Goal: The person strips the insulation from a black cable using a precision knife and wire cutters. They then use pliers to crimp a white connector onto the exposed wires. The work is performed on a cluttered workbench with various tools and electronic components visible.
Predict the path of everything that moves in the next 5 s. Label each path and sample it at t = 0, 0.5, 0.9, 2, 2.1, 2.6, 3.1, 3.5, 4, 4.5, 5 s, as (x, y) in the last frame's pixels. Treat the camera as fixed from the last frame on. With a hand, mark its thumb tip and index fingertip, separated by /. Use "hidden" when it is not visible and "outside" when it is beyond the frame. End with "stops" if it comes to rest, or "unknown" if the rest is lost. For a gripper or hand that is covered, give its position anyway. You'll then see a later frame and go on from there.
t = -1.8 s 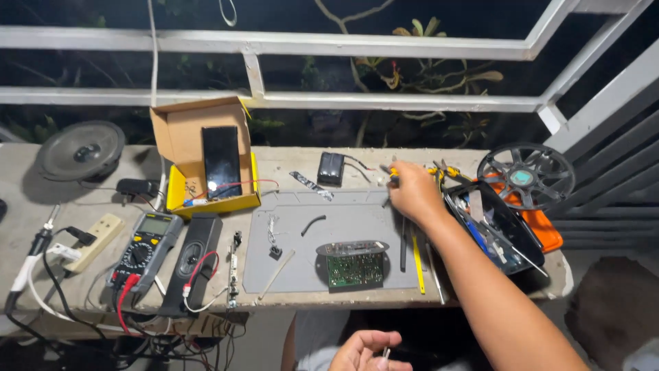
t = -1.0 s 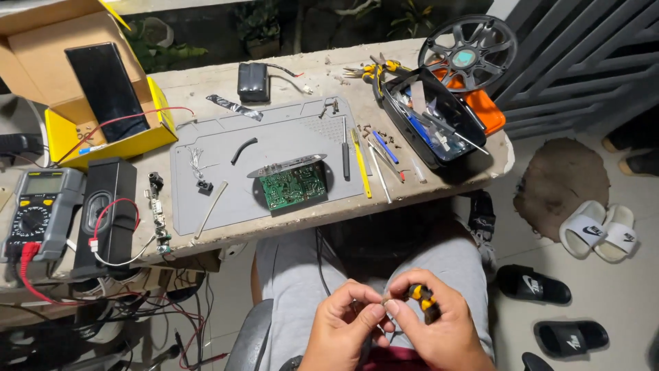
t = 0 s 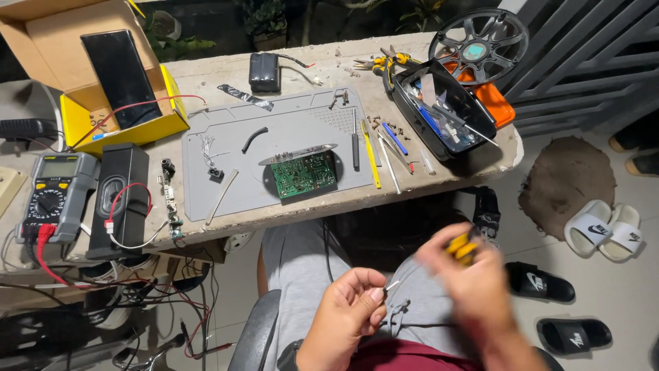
yellow and black wire cutters: (462, 247) (399, 136) (356, 79) (363, 72) (364, 76) (398, 254) (399, 271) (402, 266) (390, 259) (379, 275) (381, 274)
black cable with white inner wires: (383, 296) (359, 271) (349, 259) (341, 257) (342, 256) (361, 267) (356, 286) (365, 297) (357, 293) (348, 290) (344, 289)
left hand: (383, 290)/(382, 285) (361, 267)/(359, 268) (349, 256)/(350, 259) (342, 256)/(351, 243) (343, 255)/(343, 248) (364, 268)/(366, 261) (359, 263)/(360, 268) (371, 275)/(376, 269) (355, 266)/(354, 264) (351, 262)/(348, 259) (347, 262)/(345, 257)
right hand: (422, 250)/(432, 258) (381, 141)/(380, 137) (346, 86)/(361, 90) (378, 88)/(363, 73) (370, 90)/(362, 78) (371, 257)/(371, 256) (373, 265)/(373, 267) (374, 267)/(374, 273) (369, 263)/(366, 259) (366, 286)/(359, 279) (367, 285)/(359, 266)

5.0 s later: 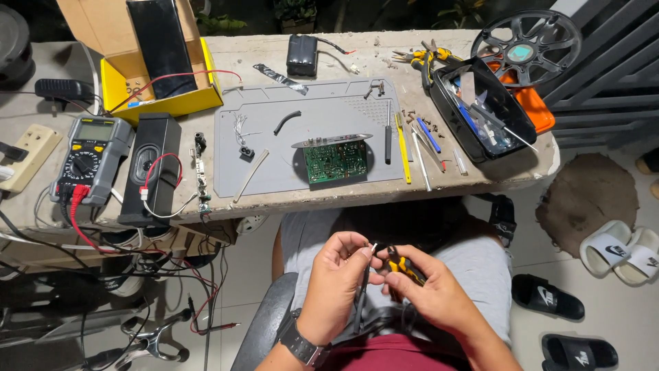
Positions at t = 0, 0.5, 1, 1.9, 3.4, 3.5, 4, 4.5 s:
yellow and black wire cutters: (402, 266) (398, 260) (395, 267) (400, 271) (405, 276) stops
black cable with white inner wires: (364, 276) (362, 278) (361, 281) (358, 287) (352, 298) (351, 298) (351, 301) (358, 296)
left hand: (370, 250)/(368, 244) (371, 252)/(368, 245) (375, 254)/(369, 249) (371, 259)/(368, 251) (376, 265)/(375, 258) (377, 267)/(375, 260) (379, 271)/(376, 261) (380, 262)/(378, 253)
right hand: (386, 275)/(379, 255) (399, 273)/(388, 250) (391, 272)/(378, 252) (396, 277)/(381, 254) (401, 280)/(387, 259) stops

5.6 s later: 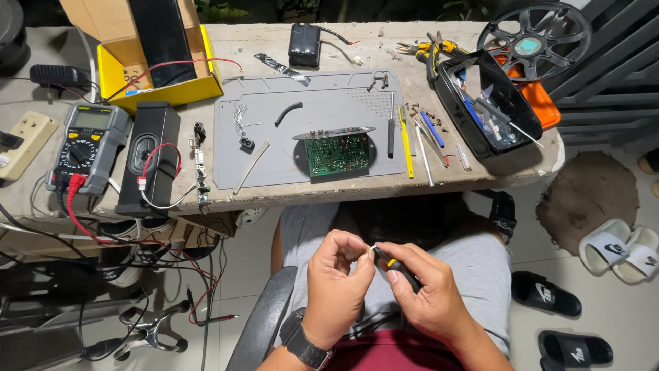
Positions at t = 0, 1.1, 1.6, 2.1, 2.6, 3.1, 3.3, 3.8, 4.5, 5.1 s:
yellow and black wire cutters: (397, 268) (402, 271) (397, 267) (397, 265) (404, 266) (432, 224) (440, 214) (429, 189) (450, 216) (489, 228)
black cable with white inner wires: (366, 260) (371, 263) (370, 261) (373, 259) (374, 261) (403, 214) (411, 206) (373, 204) (373, 191) (385, 220)
left hand: (370, 252)/(364, 252) (376, 256)/(370, 252) (377, 253)/(369, 252) (378, 254)/(371, 254) (380, 257)/(375, 244) (430, 231)/(401, 236) (434, 219)/(397, 226) (413, 208)/(391, 209) (407, 183)/(407, 188) (408, 225)/(414, 204)
right hand: (389, 271)/(379, 247) (399, 275)/(385, 250) (393, 274)/(379, 249) (394, 273)/(381, 248) (394, 272)/(386, 246) (441, 235)/(422, 207) (432, 221)/(427, 199) (419, 198)/(412, 174) (447, 230)/(427, 207) (480, 236)/(467, 209)

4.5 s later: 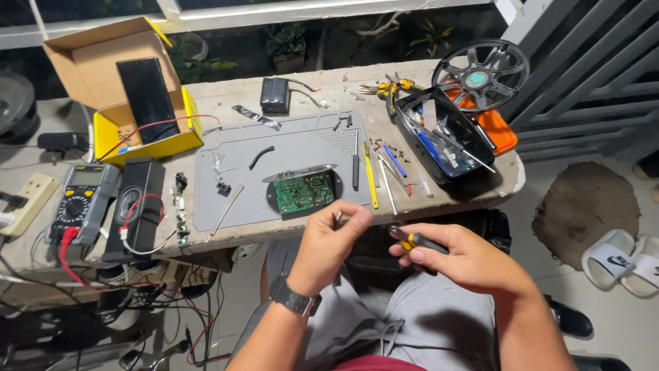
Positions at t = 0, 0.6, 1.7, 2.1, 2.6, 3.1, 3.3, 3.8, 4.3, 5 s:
yellow and black wire cutters: (415, 242) (452, 251) (389, 274) (384, 280) (382, 280) (381, 280) stops
black cable with white inner wires: (338, 224) (357, 249) (354, 264) stops
left hand: (368, 214)/(369, 219) (377, 253)/(384, 231) (361, 266)/(361, 264) (360, 267)/(359, 267) (360, 267)/(359, 267) (358, 268)/(359, 266) (359, 268)/(359, 267) (358, 268)/(358, 268) (357, 265)/(359, 265) (353, 264)/(357, 265)
right hand: (412, 255)/(394, 234) (443, 259)/(431, 234) (377, 284)/(374, 259) (369, 287)/(365, 262) (368, 288)/(364, 263) (366, 288)/(362, 263) (366, 288)/(362, 263) (367, 288)/(361, 264) (367, 287)/(365, 262) (365, 285)/(361, 258)

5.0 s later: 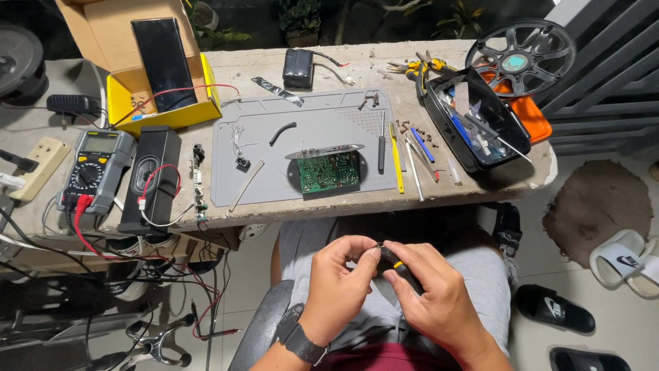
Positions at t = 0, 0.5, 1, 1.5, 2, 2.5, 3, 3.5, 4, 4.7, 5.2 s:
black cable with white inner wires: (375, 251) (375, 252) (375, 254) (374, 253) (375, 257) (366, 276) (366, 250) (367, 250) (367, 251) stops
left hand: (376, 251)/(380, 252) (373, 252)/(380, 255) (375, 254)/(382, 255) (373, 253)/(378, 258) (376, 255)/(380, 261) (370, 239)/(389, 249) (372, 246)/(373, 249) (368, 251)/(365, 257) (366, 254)/(364, 262) (375, 249)/(373, 256) (376, 251)/(373, 259)
right hand: (389, 273)/(387, 245) (389, 271)/(388, 244) (390, 267)/(389, 240) (391, 270)/(386, 241) (395, 268)/(389, 242) (407, 263)/(396, 240) (397, 269)/(396, 243) (383, 274)/(377, 249) (381, 276)/(375, 250) (387, 269)/(383, 243) (385, 273)/(382, 246)

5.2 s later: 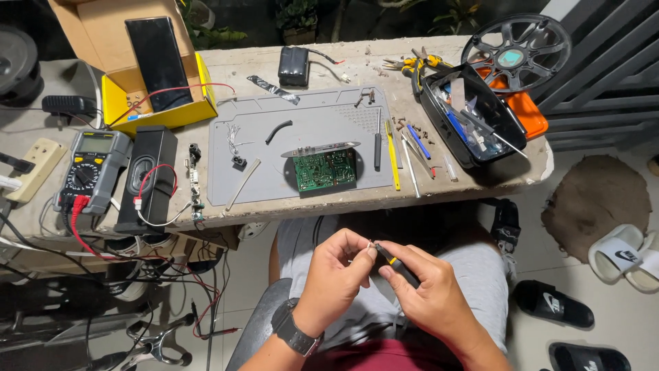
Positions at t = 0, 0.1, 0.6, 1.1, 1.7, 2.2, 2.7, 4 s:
yellow and black wire cutters: (396, 265) (397, 263) (428, 217) (459, 118) (384, 107) stops
black cable with white inner wires: (369, 249) (370, 247) (372, 221) (354, 216) (330, 227) (343, 219) (345, 231) (323, 232)
left hand: (373, 249)/(370, 256) (373, 248)/(371, 254) (408, 216)/(397, 222) (389, 212)/(375, 208) (357, 219)/(352, 218) (339, 210)/(350, 205) (343, 221)/(346, 228) (326, 227)/(326, 224)
right hand: (382, 271)/(379, 244) (385, 268)/(381, 242) (414, 220)/(418, 198) (441, 120)/(456, 95) (400, 90)/(388, 78) (382, 174)/(373, 169) (351, 224)/(348, 223) (338, 197)/(338, 216)

